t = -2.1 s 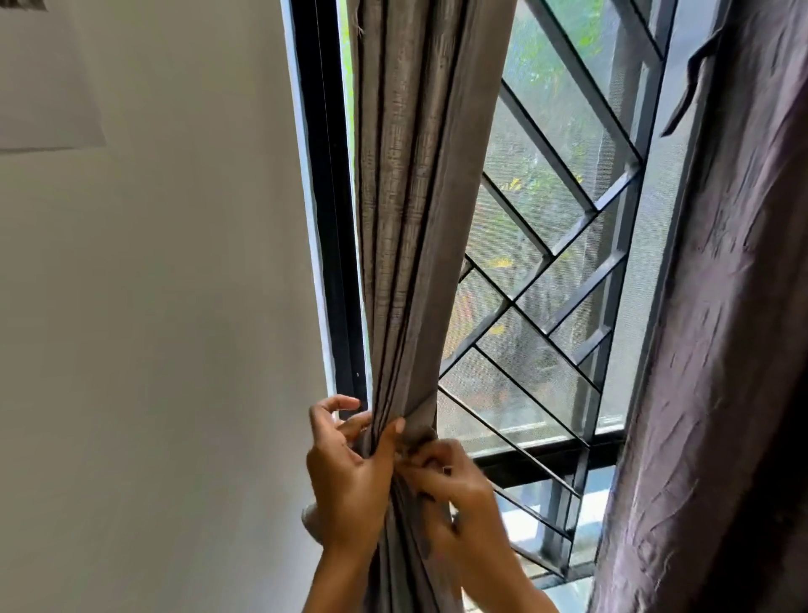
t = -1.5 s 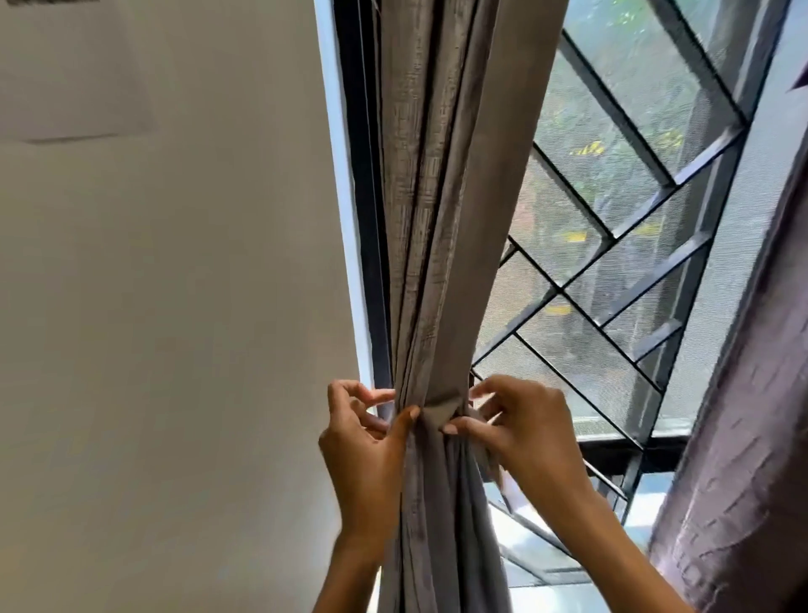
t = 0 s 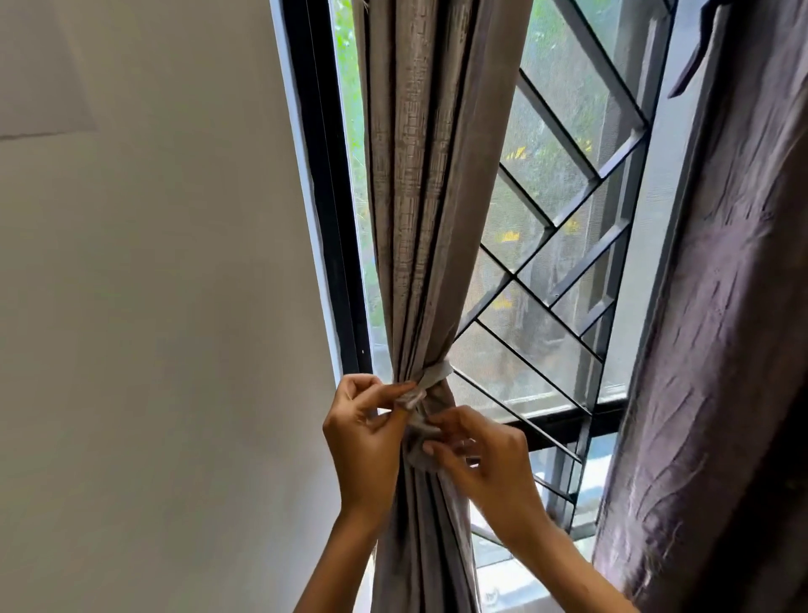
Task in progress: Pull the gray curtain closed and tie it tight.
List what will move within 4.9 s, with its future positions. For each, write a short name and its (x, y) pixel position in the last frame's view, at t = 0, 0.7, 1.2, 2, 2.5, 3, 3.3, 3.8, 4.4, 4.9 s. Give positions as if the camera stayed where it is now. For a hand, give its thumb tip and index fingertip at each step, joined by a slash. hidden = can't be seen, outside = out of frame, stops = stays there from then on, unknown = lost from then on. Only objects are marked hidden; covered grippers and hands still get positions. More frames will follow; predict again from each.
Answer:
gray curtain: (424, 284) (421, 282) (410, 270) (438, 277) (429, 283) (426, 278) (429, 281) (422, 283) (442, 279) (433, 267)
gray fabric tie strap: (425, 386) (426, 405) (427, 395) (445, 397) (427, 404) (418, 389) (419, 387) (409, 382) (417, 382) (423, 379)
left hand: (414, 393)/(408, 383) (427, 410)/(422, 385) (423, 405)/(417, 389) (430, 388)/(428, 367) (405, 395)/(403, 379) (395, 384)/(397, 370) (405, 386)/(406, 372) (391, 369)/(387, 364) (399, 368)/(405, 374) (373, 371)/(366, 382)
right hand: (426, 442)/(428, 426) (449, 365)/(441, 361) (437, 377)/(443, 362) (455, 386)/(468, 361) (426, 421)/(434, 401) (448, 405)/(468, 396) (435, 390)/(450, 395) (433, 395)/(438, 394) (451, 383)/(446, 382) (485, 380)/(488, 385)

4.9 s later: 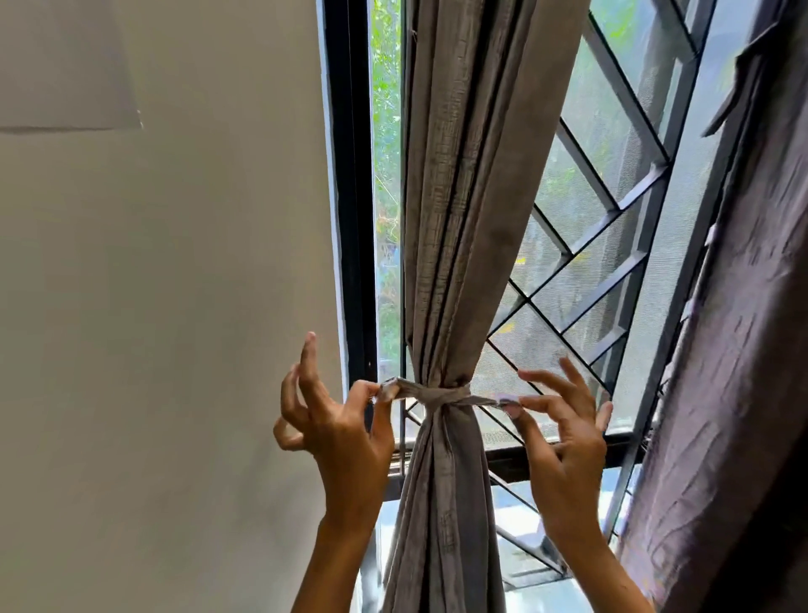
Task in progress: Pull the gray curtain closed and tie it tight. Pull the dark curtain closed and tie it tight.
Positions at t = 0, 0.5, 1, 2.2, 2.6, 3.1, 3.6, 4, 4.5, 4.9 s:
gray curtain: (454, 284) (457, 294) outside stops
dark brown curtain: (745, 367) (745, 367) (745, 367) outside outside outside outside outside outside outside
gray fabric tie strap: (439, 396) (450, 395) (474, 385) hidden hidden hidden hidden hidden hidden hidden
left hand: (387, 383)/(379, 394) (409, 400)/(406, 412) (440, 377)/(436, 333) outside outside outside outside outside outside outside
right hand: (502, 401)/(505, 407) (486, 389)/(485, 396) (524, 371)/(526, 334) outside outside outside outside outside outside outside

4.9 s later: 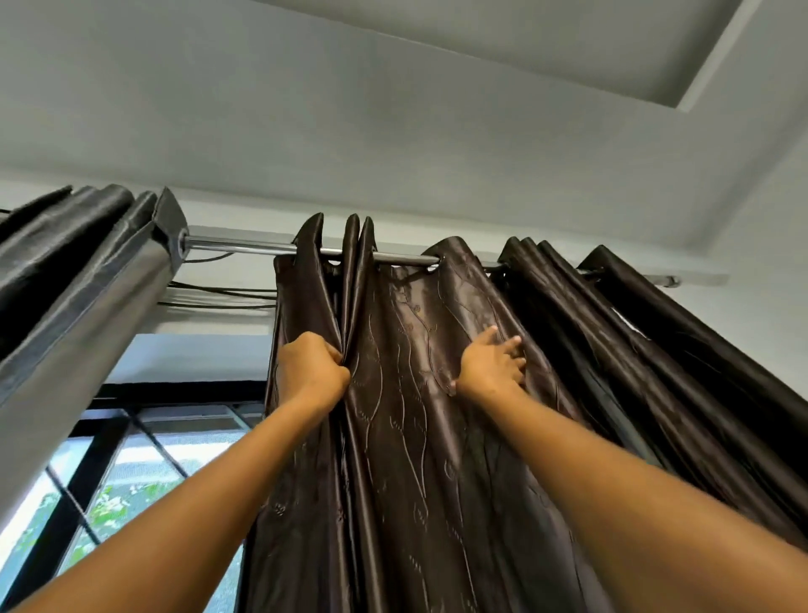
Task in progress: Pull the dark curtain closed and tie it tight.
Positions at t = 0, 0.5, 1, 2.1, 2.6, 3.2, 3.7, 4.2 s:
dark brown curtain: (404, 423) (361, 420) (350, 425) (349, 519) outside outside outside outside
left hand: (339, 371)/(340, 360) (329, 373)/(333, 369) (328, 325)/(314, 348) (268, 603)/(298, 586) unknown
right hand: (460, 376)/(499, 325) (381, 343)/(374, 336) (374, 357)/(370, 340) (406, 571)/(412, 548) outside outside outside outside

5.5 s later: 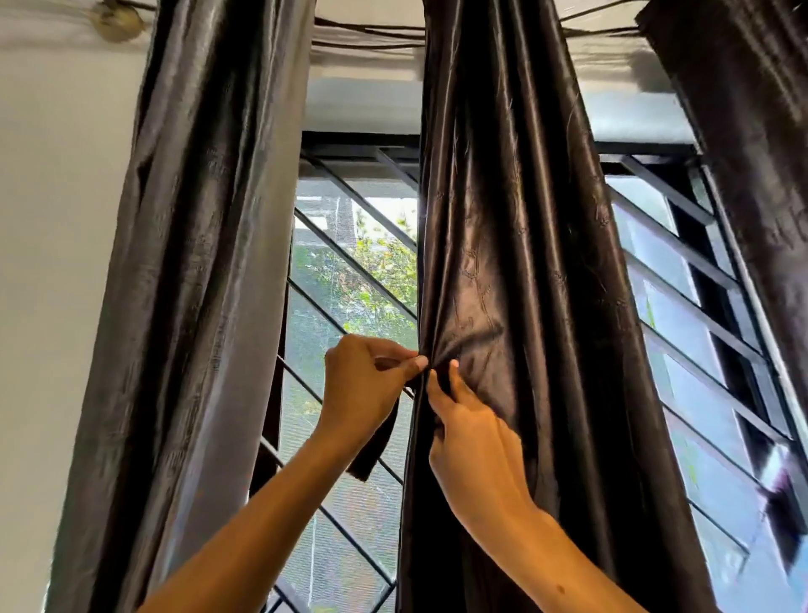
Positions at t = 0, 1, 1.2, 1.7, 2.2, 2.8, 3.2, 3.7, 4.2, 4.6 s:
dark brown curtain: (524, 303) (549, 302) (546, 302) (544, 296) (530, 304) (548, 293) (543, 287) (527, 266) (545, 270) (556, 278)
dark brown fabric tie strap: (376, 445) (408, 443) (417, 436) (395, 430) (411, 448) (434, 445) (439, 448) (437, 443) (464, 439) (489, 436)
left hand: (427, 355)/(421, 350) (444, 359)/(437, 349) (447, 349)/(437, 350) (428, 367)/(414, 357) (443, 363)/(432, 354) (457, 369)/(450, 360) (462, 368)/(457, 360) (459, 367)/(451, 363) (473, 365)/(463, 362) (497, 352)/(498, 361)
right hand: (451, 417)/(429, 347) (452, 385)/(460, 335) (441, 401)/(445, 353) (476, 349)/(546, 339) (481, 398)/(461, 327) (481, 352)/(579, 309) (505, 378)/(477, 319) (489, 328)/(504, 293) (514, 310)/(497, 275) (527, 412)/(486, 337)

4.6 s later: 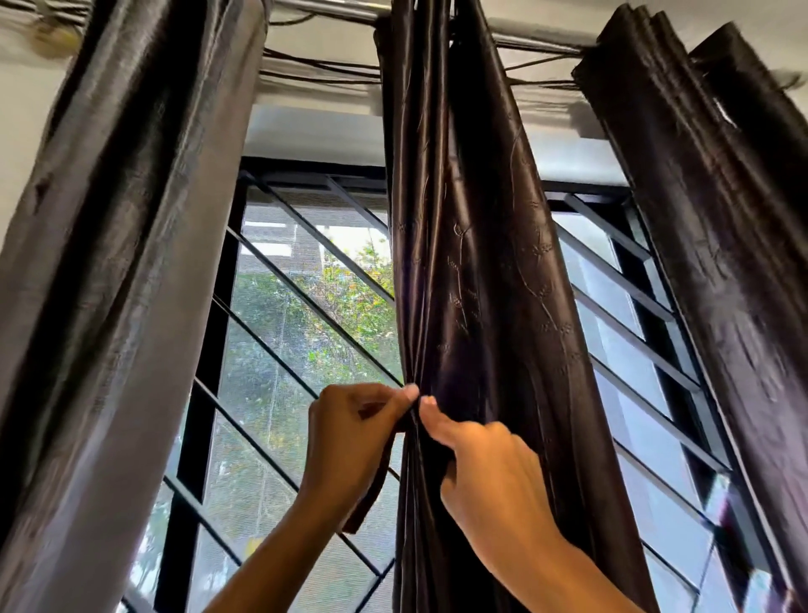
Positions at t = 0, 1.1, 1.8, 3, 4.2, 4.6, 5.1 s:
dark brown curtain: (482, 310) (458, 290) (492, 299) (462, 285) (460, 288) (453, 280) (442, 285)
dark brown fabric tie strap: (371, 493) hidden (380, 484) (386, 499) (409, 489) (403, 490) hidden
left hand: (423, 387)/(424, 397) (400, 399)/(392, 405) (440, 379)/(430, 404) (442, 383)/(440, 404) (454, 362)/(443, 410) (450, 395)/(438, 409) (435, 390)/(425, 404)
right hand: (454, 452)/(413, 370) (447, 317)/(441, 284) (449, 457)/(405, 380) (470, 463)/(414, 385) (489, 457)/(453, 361) (484, 313)/(494, 280) (482, 309)/(476, 293)

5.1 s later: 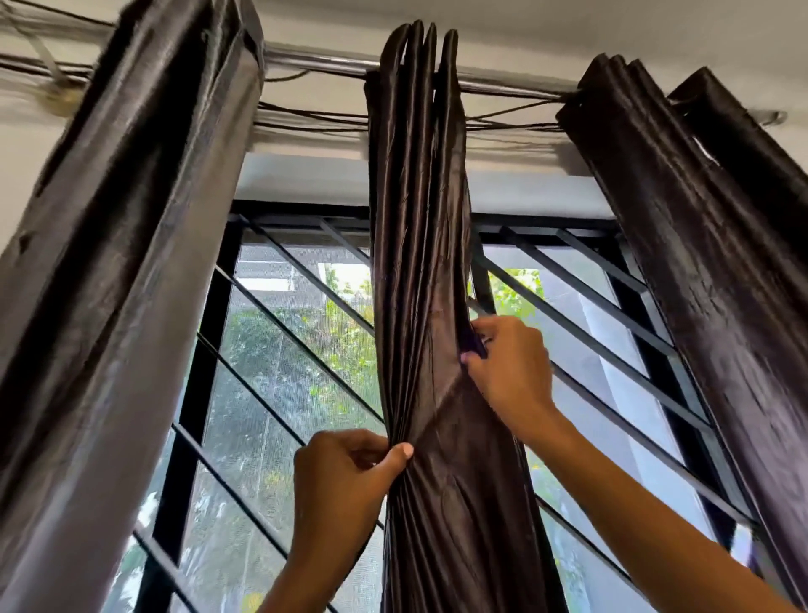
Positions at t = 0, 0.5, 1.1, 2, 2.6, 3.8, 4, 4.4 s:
dark brown curtain: (423, 329) (452, 349) (421, 354) (418, 348) (427, 370) (435, 348) (433, 344) (421, 357)
dark brown fabric tie strap: hidden hidden (385, 528) (497, 520) (437, 434) (446, 434) (437, 432) (427, 447)
left hand: (416, 442)/(404, 457) (429, 441)/(413, 443) (423, 437)/(423, 445) (402, 460)/(372, 434) (446, 458)/(448, 398) (453, 436)/(441, 437) (452, 438)/(440, 439) (449, 447)/(438, 443)
right hand: (467, 352)/(460, 335) (510, 387)/(503, 401) (437, 471)/(411, 427) (461, 486)/(454, 481) (456, 419)/(468, 410) (478, 406)/(478, 413) (466, 429)/(454, 418) (444, 457)/(456, 414)

